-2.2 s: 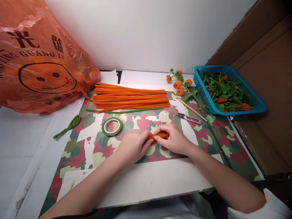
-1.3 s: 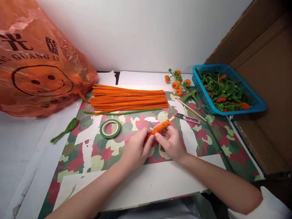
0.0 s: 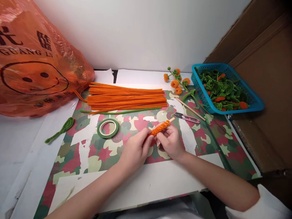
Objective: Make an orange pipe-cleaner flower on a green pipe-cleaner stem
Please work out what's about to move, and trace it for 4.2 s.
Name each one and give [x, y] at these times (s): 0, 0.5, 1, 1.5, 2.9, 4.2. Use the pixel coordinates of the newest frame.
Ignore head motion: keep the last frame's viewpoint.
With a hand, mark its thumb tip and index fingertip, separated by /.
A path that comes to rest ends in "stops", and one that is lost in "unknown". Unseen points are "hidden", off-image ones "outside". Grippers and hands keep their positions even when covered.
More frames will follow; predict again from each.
coiled orange pipe cleaner: [157, 130] [158, 131] [159, 133] [155, 130] [153, 147] [155, 140]
wooden stick: [158, 129] [159, 131] [160, 132] [156, 129] [153, 146] [155, 140]
left hand: [152, 135]/[151, 142] [154, 138]/[151, 147] [155, 141]/[150, 149] [150, 136]/[147, 143] [155, 143]/[155, 154] [156, 140]/[152, 148]
right hand: [155, 134]/[157, 134] [151, 134]/[152, 136] [152, 142]/[153, 139] [153, 134]/[156, 142] [168, 122]/[173, 135] [167, 121]/[173, 134]

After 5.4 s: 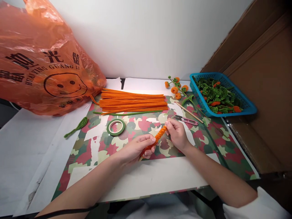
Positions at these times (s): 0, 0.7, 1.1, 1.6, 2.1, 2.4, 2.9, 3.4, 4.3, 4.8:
coiled orange pipe cleaner: [155, 141] [154, 143] [154, 144] [157, 117] [151, 129] [152, 129] [151, 132] [145, 144] [143, 142] [136, 129]
wooden stick: [155, 141] [154, 143] [154, 144] [157, 117] [154, 129] [155, 129] [153, 132] [143, 147] [154, 133] [177, 108]
left hand: [158, 138]/[155, 144] [157, 139]/[157, 146] [158, 140]/[153, 145] [138, 122]/[139, 117] [144, 134]/[142, 133] [147, 135]/[148, 131] [152, 138]/[152, 131] [151, 133]/[155, 146] [152, 134]/[148, 146] [139, 121]/[141, 131]
right hand: [166, 121]/[170, 132] [168, 122]/[166, 130] [169, 123]/[165, 130] [177, 113]/[172, 119] [159, 128]/[159, 128] [160, 127]/[160, 127] [164, 122]/[162, 125] [155, 133]/[153, 134] [166, 119]/[162, 123] [178, 110]/[179, 111]

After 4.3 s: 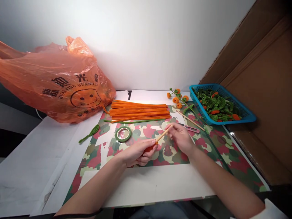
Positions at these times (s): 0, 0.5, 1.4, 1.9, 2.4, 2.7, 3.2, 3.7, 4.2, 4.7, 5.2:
coiled orange pipe cleaner: [149, 148] [142, 136] [129, 127] [129, 100] [125, 93] [131, 97] [144, 104] [140, 103] [148, 109] [137, 101] [147, 108]
wooden stick: [159, 138] [179, 116] [176, 123] stops
green pipe-cleaner stem: [134, 122] [134, 122] [134, 122] [178, 108] [172, 114] [168, 117] [167, 123] [161, 122] [161, 122] [154, 116] [155, 117]
left hand: [157, 140]/[153, 151] [144, 128]/[146, 137] [128, 121]/[134, 125] [129, 101]/[130, 98] [125, 94]/[126, 93] [131, 96]/[132, 95] [148, 103]/[145, 105] [144, 101]/[142, 103] [152, 107]/[149, 110] [143, 100]/[141, 103] [153, 108]/[149, 113]
right hand: [169, 126]/[166, 130] [180, 118]/[181, 119] [135, 122]/[135, 123] [169, 105]/[164, 110] [164, 111]/[166, 119] [161, 114]/[161, 122] [156, 117]/[161, 124] [157, 122]/[160, 129] [156, 121]/[160, 128] [157, 121]/[158, 129] [157, 120]/[162, 129]

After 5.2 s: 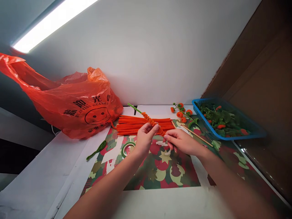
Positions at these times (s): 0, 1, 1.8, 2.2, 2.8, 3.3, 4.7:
coiled orange pipe cleaner: [153, 123] [165, 133] [165, 133] [160, 144] [161, 141] [162, 140] [158, 155]
green pipe-cleaner stem: [162, 133] [163, 141] [166, 138] [163, 144] [162, 144] [167, 142] [162, 157]
left hand: [159, 125]/[155, 128] [171, 143]/[172, 139] [171, 133]/[171, 130] [169, 131]/[168, 136] [169, 132]/[164, 132] [177, 142]/[169, 138] [171, 136]/[174, 144]
right hand: [164, 136]/[169, 145] [171, 123]/[168, 120] [169, 127]/[170, 129] [171, 126]/[170, 123] [174, 124]/[171, 124] [171, 129]/[167, 128] [170, 128]/[169, 126]

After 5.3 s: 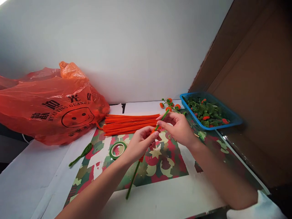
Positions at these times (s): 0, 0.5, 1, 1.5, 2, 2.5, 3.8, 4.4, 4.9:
coiled orange pipe cleaner: [146, 145] [150, 139] [146, 121] [149, 126] [150, 133] [150, 133] [150, 135] [152, 133] [152, 133]
green pipe-cleaner stem: [143, 153] [146, 147] [146, 121] [149, 126] hidden hidden hidden [148, 134] [149, 134]
left hand: [162, 132]/[159, 137] [160, 132]/[161, 134] [136, 128]/[135, 126] [140, 133]/[138, 131] [143, 136]/[140, 140] [144, 136]/[141, 140] [144, 138]/[141, 142] [150, 136]/[148, 137] [152, 135]/[149, 138]
right hand: [156, 122]/[157, 121] [160, 117]/[160, 117] [175, 118]/[172, 119] [164, 127]/[162, 128] [155, 137]/[153, 139] [155, 137]/[159, 141] [158, 136]/[157, 140] [156, 135]/[158, 140] [154, 136]/[155, 140]

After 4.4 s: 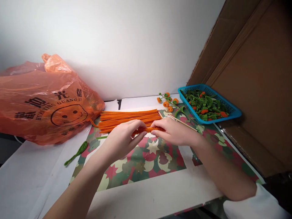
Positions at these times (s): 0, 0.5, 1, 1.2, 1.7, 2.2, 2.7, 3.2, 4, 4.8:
left hand: [146, 132]/[144, 133] [148, 132]/[145, 134] [147, 131]/[144, 135] [147, 131]/[143, 138] [147, 134]/[144, 142] [147, 132]/[144, 140] [146, 136]/[145, 140] [145, 136]/[144, 134] [148, 135]/[143, 138] [147, 134]/[145, 137]
right hand: [152, 131]/[155, 136] [150, 132]/[152, 136] [151, 130]/[157, 137] [151, 130]/[152, 136] [148, 131]/[148, 136] [149, 131]/[151, 136] [148, 134]/[152, 140] [148, 132]/[153, 140] [147, 136]/[148, 137] [149, 134]/[158, 140]

